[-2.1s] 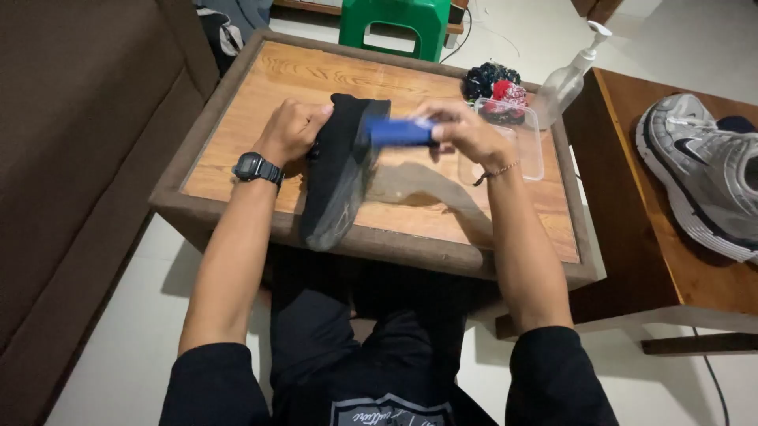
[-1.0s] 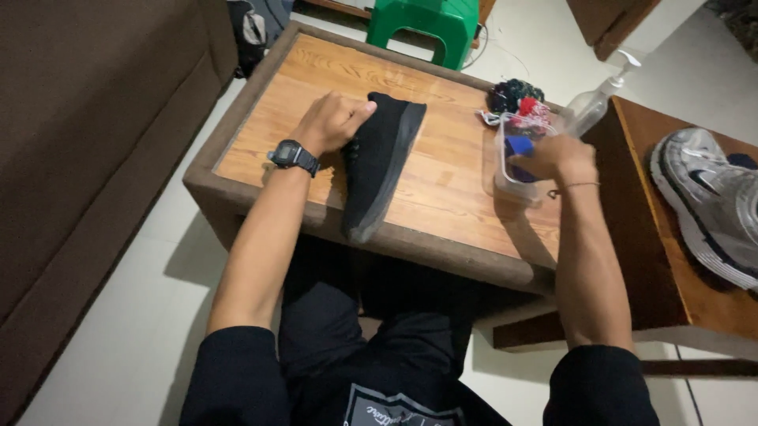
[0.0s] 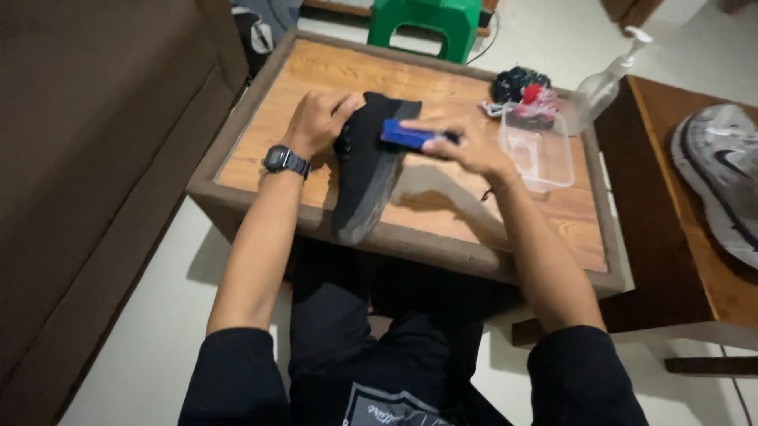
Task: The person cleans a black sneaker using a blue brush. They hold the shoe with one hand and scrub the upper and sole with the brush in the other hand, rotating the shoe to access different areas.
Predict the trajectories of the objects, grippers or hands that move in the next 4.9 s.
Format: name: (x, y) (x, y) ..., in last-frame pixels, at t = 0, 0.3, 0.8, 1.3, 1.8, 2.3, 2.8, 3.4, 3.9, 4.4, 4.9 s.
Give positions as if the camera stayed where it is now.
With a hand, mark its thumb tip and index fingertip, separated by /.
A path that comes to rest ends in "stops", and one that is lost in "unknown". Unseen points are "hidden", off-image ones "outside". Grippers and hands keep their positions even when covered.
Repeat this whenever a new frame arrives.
blue brush: (415, 136) (417, 129) (425, 122) (435, 114) (435, 99) (431, 104) (434, 100) (429, 114) (428, 117) (428, 115) (434, 110)
left hand: (359, 95)/(342, 117) (345, 94)/(337, 108) (340, 112)/(330, 122) stops
right hand: (421, 148)/(405, 128) (423, 143)/(409, 119) (430, 133)/(420, 111) (444, 137)/(425, 103) (437, 121)/(436, 92) (434, 123)/(432, 98) (436, 120)/(433, 93) (438, 129)/(434, 99) (437, 136)/(432, 104) (439, 130)/(436, 101) (438, 127)/(439, 94)

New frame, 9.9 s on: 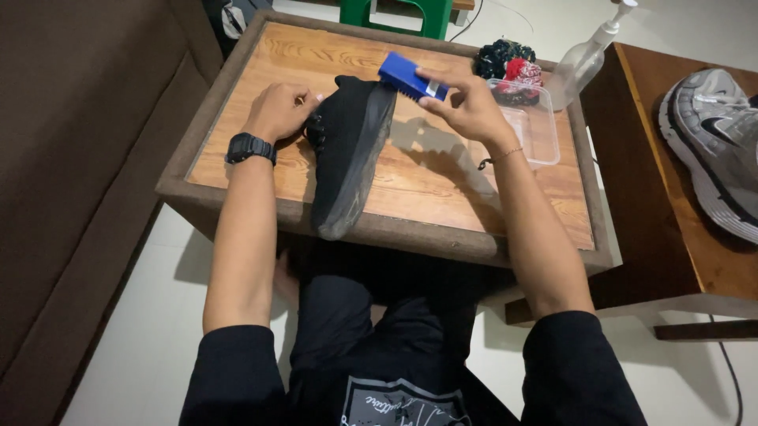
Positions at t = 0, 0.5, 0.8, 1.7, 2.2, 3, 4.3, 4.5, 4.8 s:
black sneaker: (348, 155) (348, 156) (348, 157) (348, 156) (346, 158) (344, 155) (355, 139) stops
blue brush: (413, 79) (412, 83) (407, 100) (413, 84) (412, 92) (417, 72) (408, 81) (406, 76) (407, 91)
left hand: (312, 98)/(307, 110) (312, 99)/(304, 111) (312, 100)/(302, 112) (313, 98)/(303, 113) (314, 100)/(304, 114) (312, 101)/(310, 106) (296, 147)/(274, 175) (302, 153)/(279, 179) (307, 152)/(289, 168)
right hand: (419, 103)/(416, 73) (422, 102)/(415, 74) (424, 111)/(412, 85) (428, 96)/(422, 76) (434, 102)/(426, 83) (430, 86)/(430, 68) (431, 94)/(429, 79) (430, 84)/(424, 68) (435, 97)/(427, 85)

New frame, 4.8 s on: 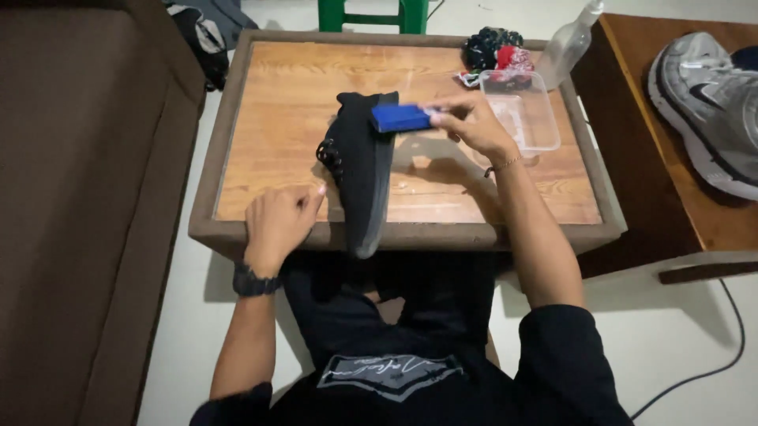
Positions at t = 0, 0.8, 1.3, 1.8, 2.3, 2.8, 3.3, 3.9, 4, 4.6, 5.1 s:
blue brush: (404, 117) (413, 108) (408, 112) (410, 93) (405, 99) (404, 89) (402, 95) (395, 109) (397, 92) (407, 112) (403, 111)
left hand: (319, 191)/(304, 206) (329, 137)/(334, 135) (327, 144)/(320, 146) (326, 138)/(317, 146) (324, 136)/(323, 135) (335, 143)/(324, 144) (336, 130)/(329, 132) (330, 138)/(338, 131) (330, 139)/(341, 128) (332, 133)/(324, 146) (333, 114)/(324, 123)
right hand: (432, 121)/(423, 108) (435, 121)/(432, 100) (435, 119)/(424, 101) (425, 100)/(419, 80) (425, 109)/(420, 87) (420, 108)/(416, 85) (420, 112)/(415, 90) (422, 117)/(409, 104) (416, 107)/(411, 88) (430, 124)/(421, 107) (427, 125)/(419, 105)

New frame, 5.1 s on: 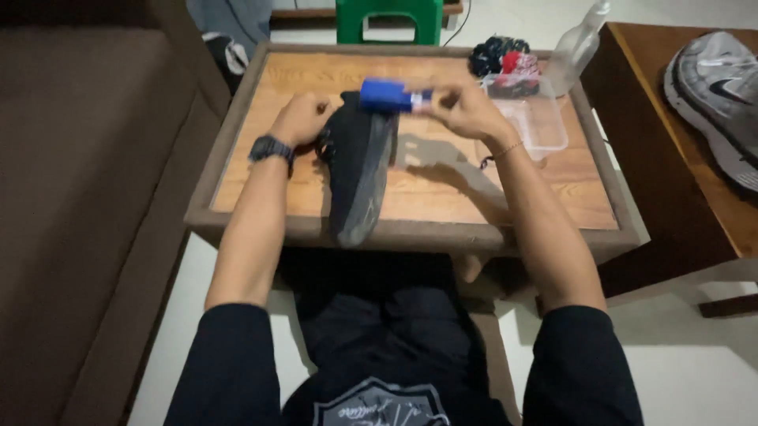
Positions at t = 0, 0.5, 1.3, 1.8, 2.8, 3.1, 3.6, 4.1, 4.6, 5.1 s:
black sneaker: (358, 166) (358, 162) (358, 162) (350, 152) (346, 143) stops
blue brush: (393, 97) (400, 100) (402, 89) (402, 89) (412, 85) (419, 80) (420, 84) (423, 60) (397, 90) (410, 90)
left hand: (330, 109)/(321, 119) (307, 105)/(302, 122) (312, 102)/(307, 119) (343, 116)/(344, 124) (338, 96)/(321, 116) stops
right hand: (417, 111)/(409, 91) (423, 114)/(415, 94) (419, 107)/(414, 85) (423, 105)/(415, 85) (427, 101)/(424, 77) (430, 101)/(429, 75) (435, 108)/(432, 79) (448, 74)/(439, 55) (407, 98)/(397, 76) (415, 113)/(406, 78)

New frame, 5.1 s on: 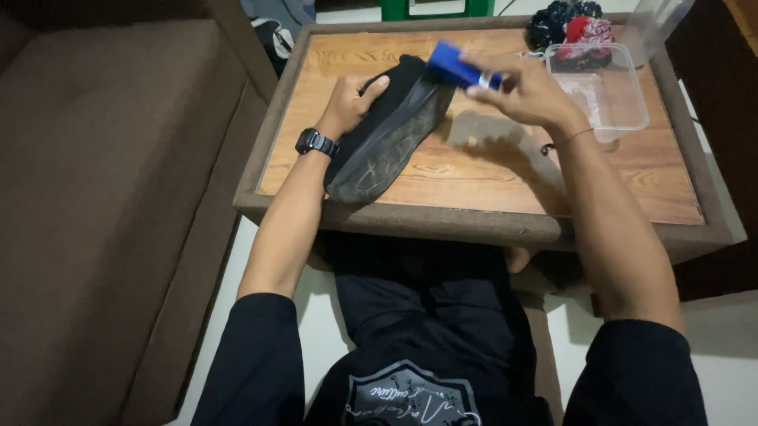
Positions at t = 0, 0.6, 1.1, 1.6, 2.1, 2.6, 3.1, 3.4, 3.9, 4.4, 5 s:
blue brush: (464, 69) (467, 69) (468, 75) (468, 75) (466, 79) (466, 76) (471, 66) (472, 66) (588, 23) (588, 84) (460, 72)
left hand: (384, 80)/(364, 103) (384, 81)/(363, 105) (382, 81)/(360, 103) (381, 80)/(361, 103) (382, 80)/(363, 103) (381, 79)/(361, 103) (381, 80)/(359, 102) (383, 81)/(359, 102) (386, 82)/(363, 103) (387, 81)/(367, 104) (395, 101)/(399, 82)
right hand: (468, 94)/(459, 56) (474, 94)/(469, 54) (478, 98)/(469, 60) (482, 101)/(471, 59) (479, 102)/(471, 68) (476, 98)/(470, 66) (478, 87)/(475, 52) (476, 96)/(485, 35) (563, 57)/(609, 18) (582, 94)/(626, 90) (465, 88)/(461, 56)

